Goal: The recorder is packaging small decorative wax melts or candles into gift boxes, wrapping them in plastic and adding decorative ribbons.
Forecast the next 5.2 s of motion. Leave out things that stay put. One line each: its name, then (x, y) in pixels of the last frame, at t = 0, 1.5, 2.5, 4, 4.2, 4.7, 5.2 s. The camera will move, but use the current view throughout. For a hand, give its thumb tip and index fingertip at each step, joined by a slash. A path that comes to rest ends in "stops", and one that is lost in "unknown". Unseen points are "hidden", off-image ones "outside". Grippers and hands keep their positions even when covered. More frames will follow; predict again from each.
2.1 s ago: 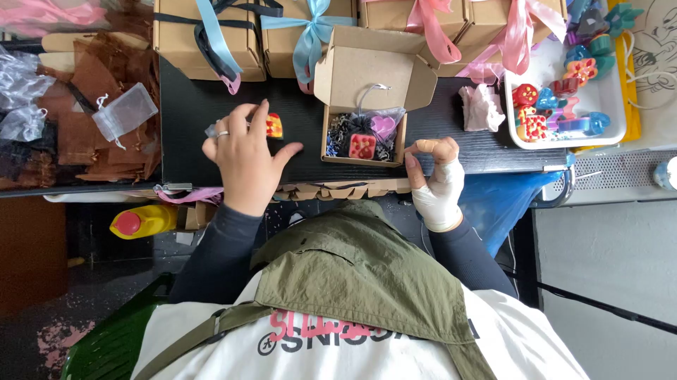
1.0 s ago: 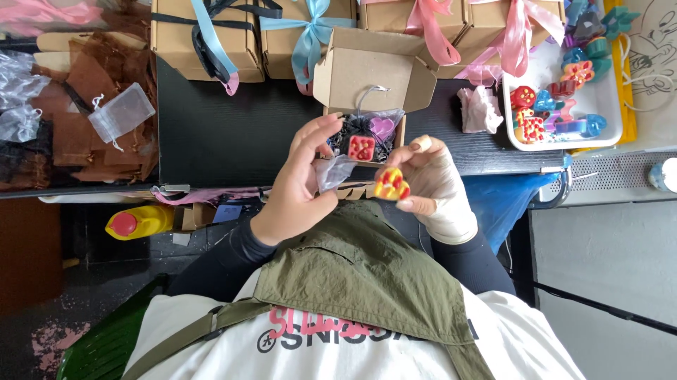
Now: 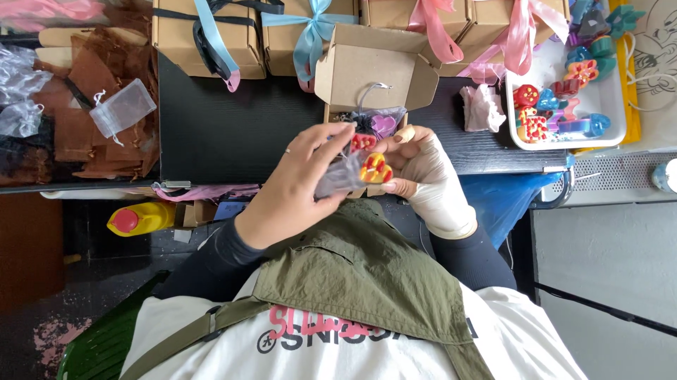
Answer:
yellow and red wax melt: (374, 169) (373, 199) (344, 216) (351, 167) (362, 137) (353, 126) hidden
sheer organza pouch: (342, 176) (352, 217) (356, 201) (357, 154) (366, 123) (347, 112) (351, 112)
left hand: (344, 196)/(352, 129) (355, 198)/(377, 208) (353, 183)/(370, 189) (334, 143)/(343, 127) (344, 141)/(339, 126) (340, 126)/(325, 108) (344, 137)/(334, 133)
right hand: (386, 188)/(400, 138) (390, 216)/(387, 181) (378, 215)/(384, 194) (365, 161)/(364, 140) (374, 130)/(376, 119) (352, 112)/(357, 98) (356, 114)/(354, 92)

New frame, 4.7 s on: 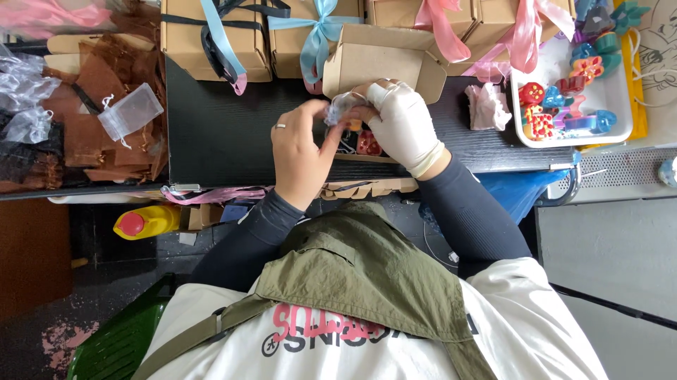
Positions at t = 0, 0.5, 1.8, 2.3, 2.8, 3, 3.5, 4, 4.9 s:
yellow and red wax melt: (353, 125) hidden hidden hidden (344, 121) (344, 121) (344, 123) (340, 129) (340, 129)
sheer organza pouch: (347, 111) (351, 111) (358, 114) (357, 114) (346, 117) (346, 117) (346, 119) (344, 125) (344, 125)
left hand: (340, 125)/(326, 107) (345, 137)/(334, 132) (347, 121)/(351, 107) (358, 122)/(353, 108) (347, 181)/(301, 82) (340, 158)/(300, 73) (345, 150)/(309, 73) (318, 145)/(302, 135) (348, 158)/(335, 162)
right hand: (353, 111)/(357, 97) (356, 113)/(354, 91) (385, 142)/(412, 105) (390, 137)/(430, 106) (410, 133)/(448, 85) (404, 138)/(448, 90) (402, 136)/(449, 89) (399, 138)/(446, 91) (396, 139)/(441, 92)

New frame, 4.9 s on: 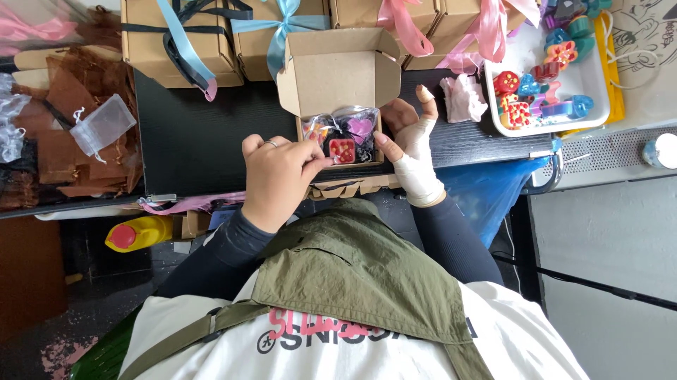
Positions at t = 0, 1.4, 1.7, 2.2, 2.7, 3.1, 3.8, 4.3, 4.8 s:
yellow and red wax melt: (315, 134) (310, 157) hidden hidden hidden hidden hidden hidden hidden
sheer organza pouch: (318, 130) (311, 157) hidden hidden hidden hidden hidden hidden hidden
small cardboard gift box: (341, 127) (341, 164) (341, 184) (353, 184) (350, 191) (350, 181) (343, 120) (336, 109) (336, 109)
left hand: (329, 160)/(317, 164) (319, 191)/(299, 127) (320, 192)/(313, 158) (340, 208)/(301, 136) (328, 208)/(300, 130) (329, 202)/(326, 197) (231, 172)/(225, 171) (175, 199)/(156, 210) (156, 203)/(154, 209)
right hand: (378, 138)/(421, 89) (366, 213)/(435, 139) (363, 219)/(448, 155) (375, 204)/(411, 128) (376, 203)/(429, 122) (372, 200)/(368, 184) (347, 184)/(351, 119) (335, 165)/(344, 108) (336, 161)/(343, 110)

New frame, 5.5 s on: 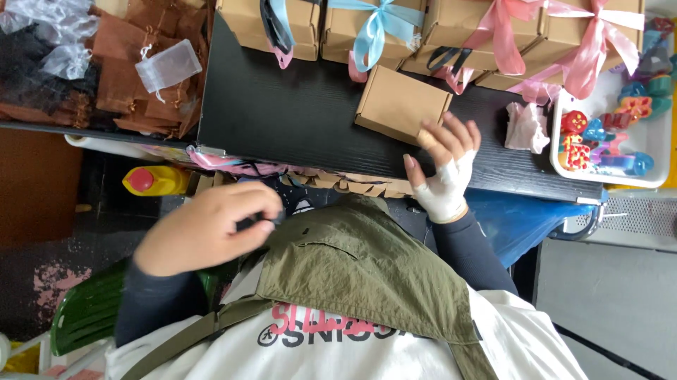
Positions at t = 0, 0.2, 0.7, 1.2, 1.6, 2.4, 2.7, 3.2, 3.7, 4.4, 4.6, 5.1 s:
small cardboard gift box: (403, 106) (403, 106) (403, 106) (403, 106) (403, 106) (403, 106) (403, 106) (403, 106) (403, 106) (402, 111) (420, 110) (397, 139)
black ribbon: (264, 218) (338, 230) (380, 207) (388, 173) (371, 183) (401, 172) (418, 171) (433, 172) (398, 164) (365, 189) (379, 189) (363, 191)
left hand: (269, 229)/(269, 218) (329, 238)/(325, 227) (337, 209)/(329, 207) (278, 134)/(273, 131) (355, 182)/(351, 180) (362, 178)/(357, 167) (359, 163)/(358, 151) (350, 171)/(345, 177) (310, 169)/(311, 166) (325, 184)/(349, 174) (346, 189)/(370, 174) (374, 142)/(384, 144)
right hand: (409, 153)/(422, 135) (383, 189)/(388, 150) (425, 209)/(431, 180) (488, 218)/(491, 191) (436, 206)/(438, 154) (463, 186)/(471, 162) (492, 170)/(488, 154) (524, 164)/(533, 151) (493, 177)/(500, 160) (400, 150)/(431, 86) (410, 154)/(453, 100) (378, 199)/(452, 156)

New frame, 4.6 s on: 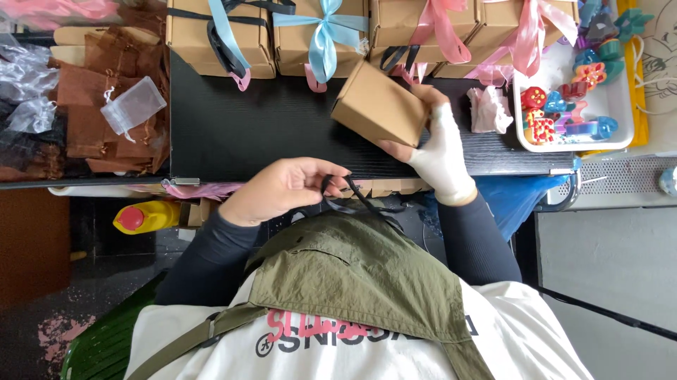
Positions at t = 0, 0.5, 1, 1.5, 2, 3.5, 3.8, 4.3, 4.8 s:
small cardboard gift box: (380, 107) (361, 139) (346, 176) (340, 153) stops
black ribbon: (354, 189) (340, 194) (386, 188) (432, 182) (410, 155) (459, 193) (433, 159) (429, 185) (374, 172)
left hand: (323, 195)/(344, 176) (341, 144)/(355, 144) (328, 160)/(343, 138) (335, 141)/(310, 103) (301, 133)/(301, 100) (363, 195)/(396, 128) (357, 198)/(398, 154) (365, 190)/(375, 129) (366, 193)/(383, 126)
right hand: (380, 150)/(412, 91) (353, 200)/(414, 147) (385, 168)/(371, 134) (426, 150)/(424, 116) (447, 157)/(454, 122) (487, 155)/(494, 165) (485, 152)/(503, 168) (517, 188)/(524, 174) (362, 192)/(364, 155)

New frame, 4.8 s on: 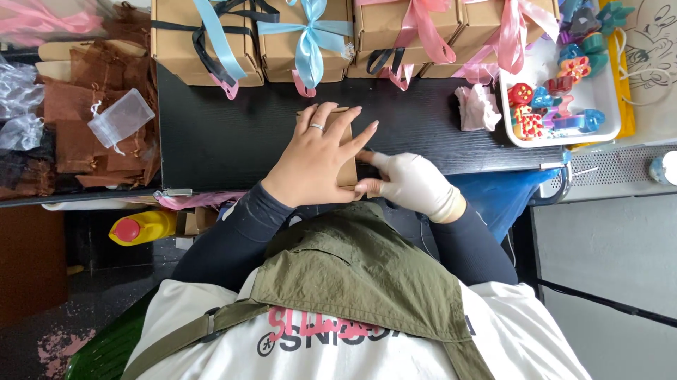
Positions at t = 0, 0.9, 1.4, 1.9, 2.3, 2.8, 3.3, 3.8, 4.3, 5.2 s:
small cardboard gift box: (330, 153) (336, 150) (334, 147) (333, 152) (334, 156) (333, 162) (339, 168) (364, 156) (365, 156) (366, 167)
black ribbon: (368, 171) (421, 185) (391, 157) (357, 179) (363, 185) (346, 181) (355, 173) (365, 155) (365, 164) (363, 173)
left hand: (361, 193)/(375, 125) (381, 196)/(385, 130) (371, 160)/(390, 127) (366, 149)/(379, 104) (368, 148)/(376, 98) (355, 149)/(373, 99) (352, 138)/(358, 92) (340, 153)/(343, 106) (335, 152)/(341, 105) (326, 158)/(345, 113)
right hand: (357, 192)/(358, 154) (536, 225)/(561, 210) (311, 256)/(291, 252) (376, 137)/(383, 115) (365, 166)/(369, 116) (356, 159)/(364, 98) (389, 154)/(397, 128) (387, 151)/(405, 118) (422, 208)/(416, 175) (404, 183)/(425, 195)

